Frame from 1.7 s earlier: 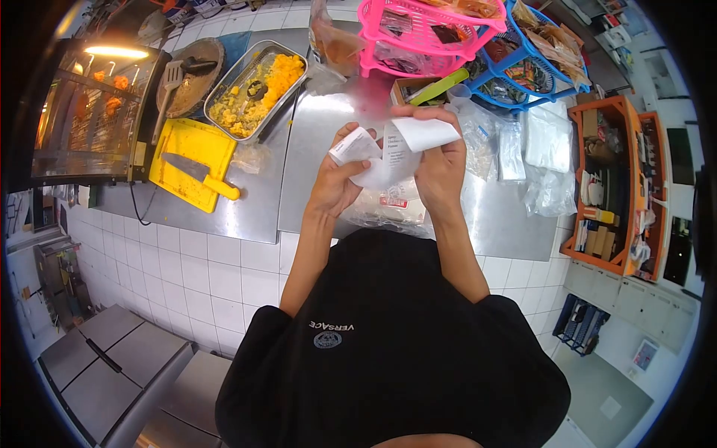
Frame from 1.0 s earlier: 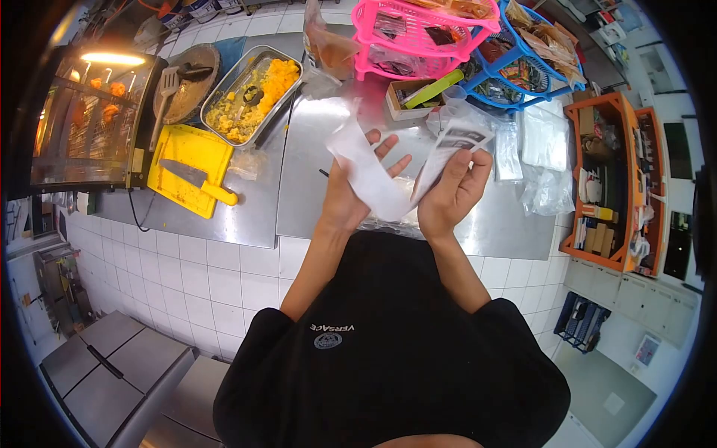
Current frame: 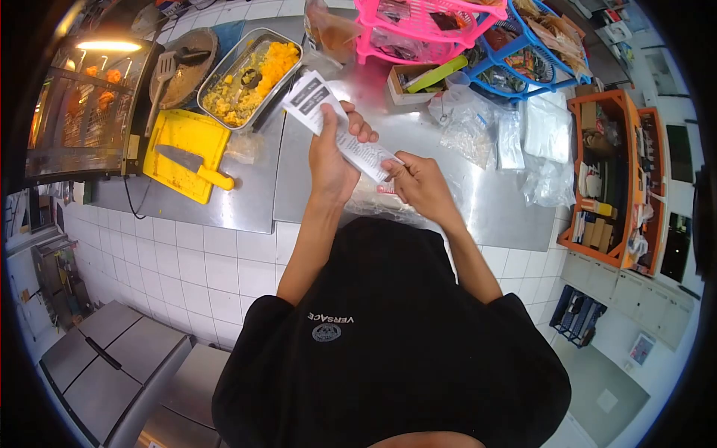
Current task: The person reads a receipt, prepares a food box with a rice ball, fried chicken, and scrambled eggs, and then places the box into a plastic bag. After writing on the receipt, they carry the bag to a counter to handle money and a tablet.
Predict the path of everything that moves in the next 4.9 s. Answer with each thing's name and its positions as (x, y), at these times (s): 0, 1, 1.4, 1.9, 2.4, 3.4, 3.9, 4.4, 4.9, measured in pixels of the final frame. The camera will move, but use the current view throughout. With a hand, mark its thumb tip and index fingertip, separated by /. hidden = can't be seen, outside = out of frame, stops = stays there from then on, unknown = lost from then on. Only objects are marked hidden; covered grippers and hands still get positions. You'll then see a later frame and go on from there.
white paper receipt: (342, 129) (381, 184) (364, 177) (361, 181) (362, 181) (364, 177) (359, 177) (353, 177) (366, 172)
red and white food box: (381, 196) (381, 196) (381, 196) (381, 196) (381, 196) (403, 187) (360, 175) (308, 172) (345, 170)
clear plastic bag: (383, 205) (391, 184) (422, 187) (421, 184) (423, 176) (424, 182) (403, 170) (384, 170) (399, 181)
left hand: (320, 110)/(351, 106) (352, 158)/(338, 154) (416, 185)/(406, 177) (423, 193)/(407, 167) (417, 191)/(402, 168) (416, 185)/(404, 163) (385, 172)/(391, 157) (388, 190)/(382, 151) (409, 189)/(404, 168)
right hand: (383, 167)/(388, 175) (399, 187)/(382, 168) (391, 195)/(370, 179) (385, 194)/(366, 178) (386, 191)/(370, 172) (451, 189)/(452, 189) (463, 172)/(455, 161) (399, 167)/(405, 155) (404, 194)/(412, 152)

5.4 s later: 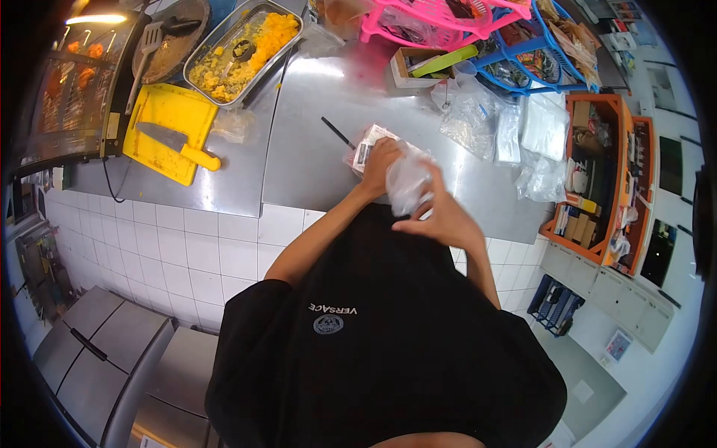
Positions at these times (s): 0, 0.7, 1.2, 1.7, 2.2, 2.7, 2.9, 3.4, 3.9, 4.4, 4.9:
white paper receipt: (367, 151) (373, 152) (461, 221) hidden hidden hidden hidden hidden hidden hidden hidden
red and white food box: (388, 158) (398, 163) (476, 192) (408, 179) (413, 163) (411, 164) (412, 162) (412, 165) (421, 159) (426, 154) (421, 157)
clear plastic bag: (407, 179) (431, 168) (470, 185) (425, 199) (421, 159) (418, 160) (419, 160) (412, 161) (413, 138) (412, 152) (402, 139)
thin plastic tie: hidden hidden hidden hidden hidden hidden hidden (482, 120) (440, 197) (422, 161) (435, 151)
left hand: (412, 173)/(409, 160) (427, 155)/(418, 154) (485, 176)/(481, 164) (432, 191)/(431, 186) (428, 157)/(427, 150) (427, 158)/(427, 149) (424, 160)/(427, 146) (419, 172)/(423, 154) (431, 151)/(419, 150) (430, 158)/(424, 149) (429, 146)/(422, 143)
right hand: (399, 209)/(409, 180) (441, 202)/(458, 177) (501, 188)/(491, 154) (484, 139)/(478, 144) (481, 118)/(482, 112) (483, 123)/(480, 119) (480, 121)/(477, 117) (482, 123)/(481, 123) (455, 197)/(455, 203) (425, 161)/(415, 162) (438, 149)/(435, 149)

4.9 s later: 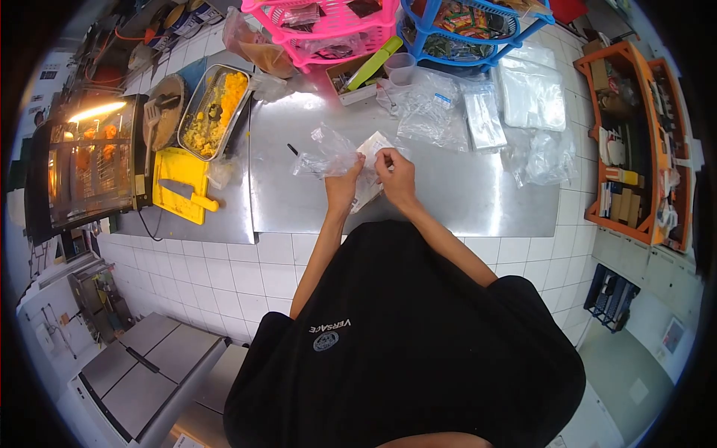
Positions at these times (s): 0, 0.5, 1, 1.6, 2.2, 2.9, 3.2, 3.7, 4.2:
red and white food box: (370, 168) (371, 166) (371, 166) (367, 172) (366, 168) (401, 171) (401, 171) hidden hidden
clear plastic bag: (342, 157) (342, 157) (343, 158) (339, 158) (347, 148) (385, 153) (385, 153) hidden hidden
left hand: (362, 157)/(360, 155) (364, 161)/(363, 157) (364, 162)/(361, 158) (354, 147)/(358, 155) (348, 135)/(354, 150) (550, 228)/(548, 216) (591, 275)/(587, 272) (646, 228)/(650, 228) (673, 197)/(674, 195)
right hand: (375, 157)/(374, 157) (370, 159)/(368, 156) (372, 159)/(371, 155) (383, 169)/(379, 164) (464, 162)/(465, 161) (535, 265)/(533, 265) (604, 265)/(600, 264) (525, 312)/(521, 316) (624, 245)/(622, 244)

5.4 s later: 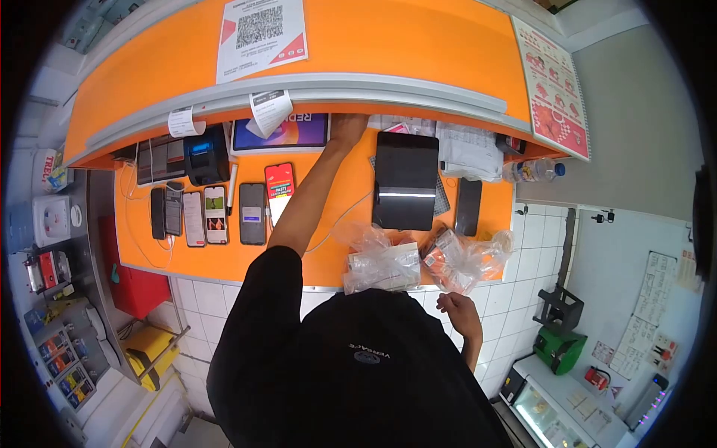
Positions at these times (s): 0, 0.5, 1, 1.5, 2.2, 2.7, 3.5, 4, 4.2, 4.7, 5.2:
bunch of banknotes: hidden (372, 120) (372, 117) (415, 202) (359, 168) (359, 172) (262, 159) (227, 216) (158, 249) (128, 208) (129, 209)
black tablet: (406, 180) (406, 180) (406, 180) (406, 180) (401, 182) (405, 171) (294, 139) (276, 125) stops
left hand: (366, 109)/(365, 100) (369, 107)/(362, 96) (358, 107)/(353, 97) (413, 215)/(415, 194) (364, 181)/(365, 170) (365, 187)/(366, 175) (274, 161)/(270, 156) (223, 224)/(224, 209) (159, 250)/(152, 243) (123, 213)/(124, 208) (122, 214)/(123, 207)
right hand: (443, 296)/(441, 304) (446, 302)/(444, 309) (445, 309)/(443, 315) (416, 208)/(416, 205) (420, 184)/(432, 177) (426, 162)/(430, 156) (301, 135)/(302, 110) (296, 156)/(287, 127) (219, 168)/(221, 149) (141, 183)/(141, 164) (142, 186)/(143, 167)

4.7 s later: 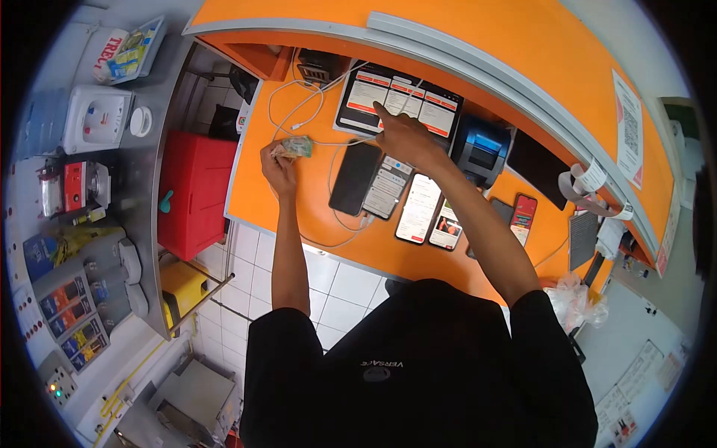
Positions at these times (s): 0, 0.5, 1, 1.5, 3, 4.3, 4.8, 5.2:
bunch of banknotes: (294, 148) (293, 148) (293, 150) (293, 149) (533, 330) (549, 323) (549, 312) (549, 354)
bagged orange food box with cup: hidden hidden hidden hidden (586, 313) (576, 290) stops
bagged white food box: (563, 306) (563, 306) (563, 306) (563, 306) (563, 306) (567, 281) (560, 273) (558, 267)
left hand: (280, 151)/(282, 143) (278, 152)/(279, 142) (278, 156)/(279, 144) (278, 155)/(280, 144) (530, 324)/(536, 320) (549, 316)/(556, 305) (547, 308)/(552, 302) (549, 350)/(550, 349)
right hand: (382, 136)/(380, 105) (370, 137)/(371, 108) (371, 137)/(374, 108) (383, 179)/(382, 142) (580, 323)/(594, 322) (580, 306)/(594, 300) (584, 309)/(597, 301) (550, 370)/(554, 360)

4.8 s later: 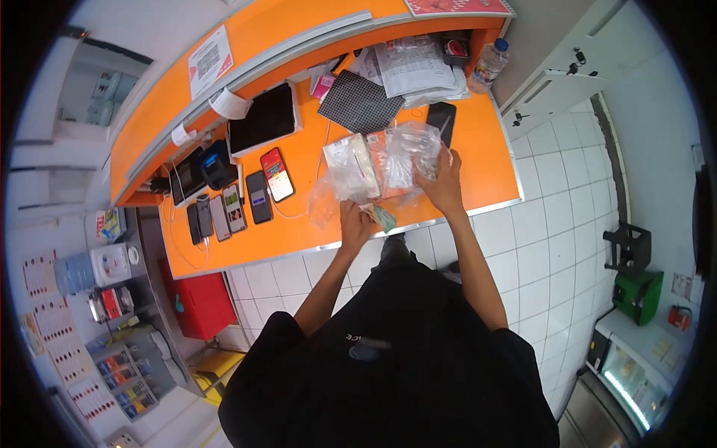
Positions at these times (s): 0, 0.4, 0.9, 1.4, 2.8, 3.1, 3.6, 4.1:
bunch of banknotes: (380, 216) (480, 267) (586, 348) (587, 414) outside outside outside outside
left hand: (363, 214)/(367, 203) (465, 261)/(468, 258) (591, 346)/(593, 343) (589, 414)/(588, 415) outside outside outside outside
right hand: (420, 174)/(444, 148) (499, 287)/(502, 270) (596, 350)/(597, 341) (588, 416)/(585, 418) outside outside outside outside

